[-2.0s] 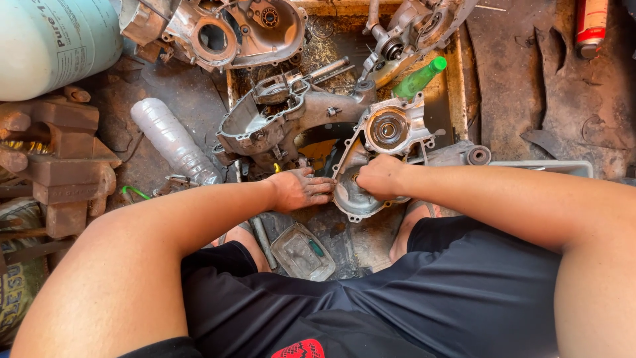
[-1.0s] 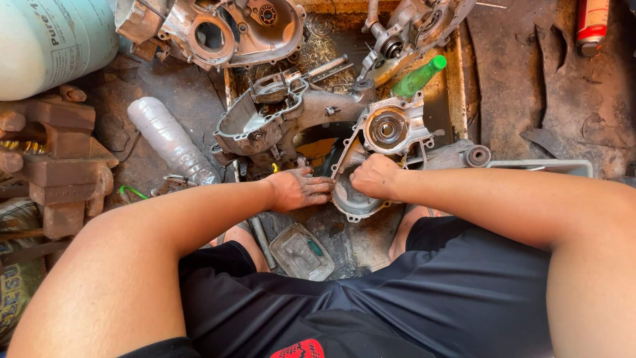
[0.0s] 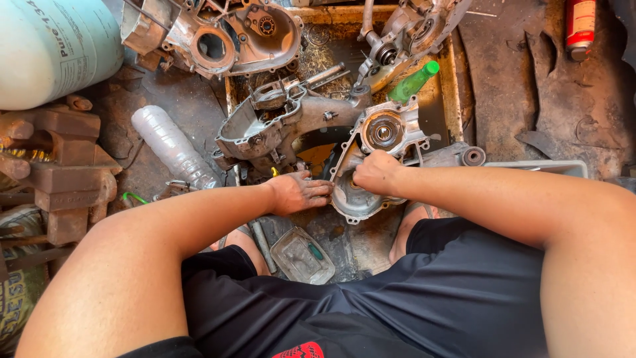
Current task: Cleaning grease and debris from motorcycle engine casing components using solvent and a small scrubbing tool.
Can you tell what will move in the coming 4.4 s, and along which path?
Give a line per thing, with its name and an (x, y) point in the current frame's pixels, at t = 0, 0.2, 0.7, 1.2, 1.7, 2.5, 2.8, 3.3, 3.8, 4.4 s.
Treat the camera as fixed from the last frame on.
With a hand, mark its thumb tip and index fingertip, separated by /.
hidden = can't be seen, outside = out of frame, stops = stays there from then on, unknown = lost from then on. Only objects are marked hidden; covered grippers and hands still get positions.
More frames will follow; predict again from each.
silver engine casing half with bearing: (379, 159) (374, 157) (379, 163) (387, 157) (387, 148) (382, 148) (379, 151) stops
small brownish scrubbing pad: hidden (366, 186) (357, 195) (368, 179) (366, 172) (354, 174) (357, 176) (362, 189) (352, 193) (359, 172)
left hand: (299, 203)/(326, 201) (299, 204)/(321, 199) (300, 206)/(304, 198) (331, 182)/(315, 163) (327, 158)/(331, 150) (322, 164)/(330, 151) (322, 167)/(327, 154) stops
right hand: (365, 178)/(369, 182) (377, 184)/(380, 178) (365, 181)/(365, 172) (374, 189)/(374, 181) (362, 177)/(362, 175) (368, 188)/(369, 183) (366, 189)/(370, 184) (365, 193)/(365, 190) (359, 200)/(365, 196) (371, 185)/(367, 183)

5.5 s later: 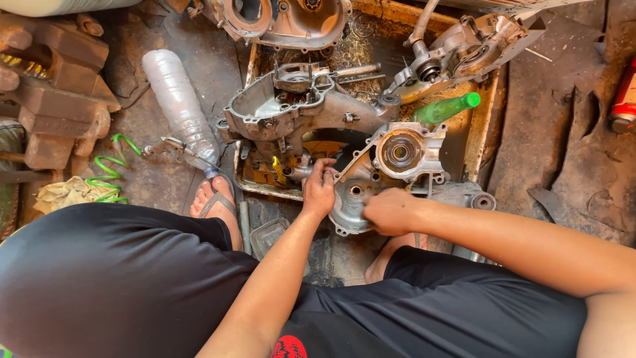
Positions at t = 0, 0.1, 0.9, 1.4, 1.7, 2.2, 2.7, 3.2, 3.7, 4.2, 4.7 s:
small brownish scrubbing pad: (355, 192) (354, 192) (363, 207) (356, 202) (354, 194) (363, 195) (362, 200) (354, 189) (355, 187) (362, 192) (363, 198)
right hand: (369, 226)/(376, 223) (364, 216)/(362, 207) (362, 215)/(366, 213) (353, 208)/(354, 206) (356, 207)/(362, 204) (374, 206)/(376, 206) (365, 216)/(368, 213) (370, 209)/(366, 203) (373, 205)/(368, 203) (374, 206)/(374, 206) (372, 212)/(373, 209)

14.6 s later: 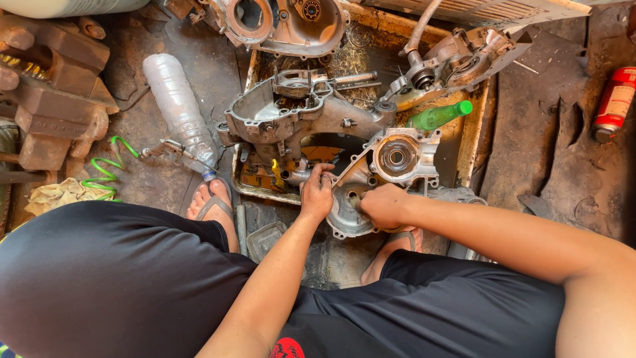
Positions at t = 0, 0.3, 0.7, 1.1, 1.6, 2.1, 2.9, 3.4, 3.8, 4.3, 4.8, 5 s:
small brownish scrubbing pad: (359, 205) (352, 194) (352, 195) (357, 201) (355, 206) (357, 207) (357, 203) (361, 210) (352, 197) (355, 198) (358, 207) (355, 198)
right hand: (368, 218)/(374, 212) (362, 209)/(363, 204) (358, 206)/(362, 203) (369, 213)/(372, 210) (364, 219)/(368, 214) (365, 220)/(369, 215) (376, 217)/(369, 210) (361, 221)/(366, 213) (356, 209)/(360, 205) (366, 212)/(365, 207) (359, 213)/(363, 212) (366, 212)/(368, 209)

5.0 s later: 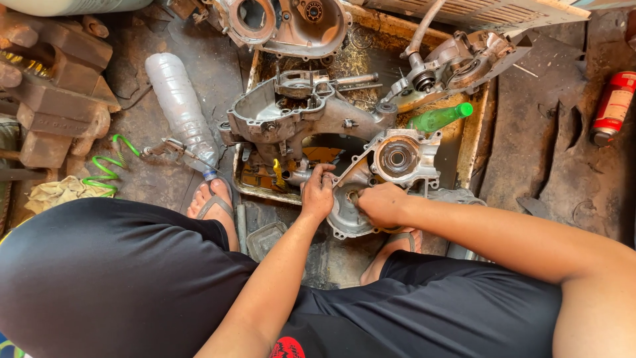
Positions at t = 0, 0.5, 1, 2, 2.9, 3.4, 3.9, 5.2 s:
small brownish scrubbing pad: (356, 199) (355, 204) (352, 196) (357, 206) (354, 188) (354, 192) (352, 175) (353, 172)
green plastic bottle: (440, 118) (440, 118) (440, 118) (440, 118) (440, 118) (440, 118) (440, 118) (463, 80)
left hand: (324, 179)/(334, 170) (323, 179)/(333, 170) (324, 179)/(333, 170) (324, 178)/(333, 170) (325, 179)/(333, 170) (324, 179)/(333, 170) (348, 191)/(347, 171) (357, 185)/(346, 179)
right hand: (366, 212)/(368, 210) (359, 214)/(363, 210) (356, 207)/(359, 203) (360, 214)/(365, 211) (343, 190)/(343, 195) (352, 197)/(358, 198) (357, 177)/(356, 175) (477, 50)/(492, 51)

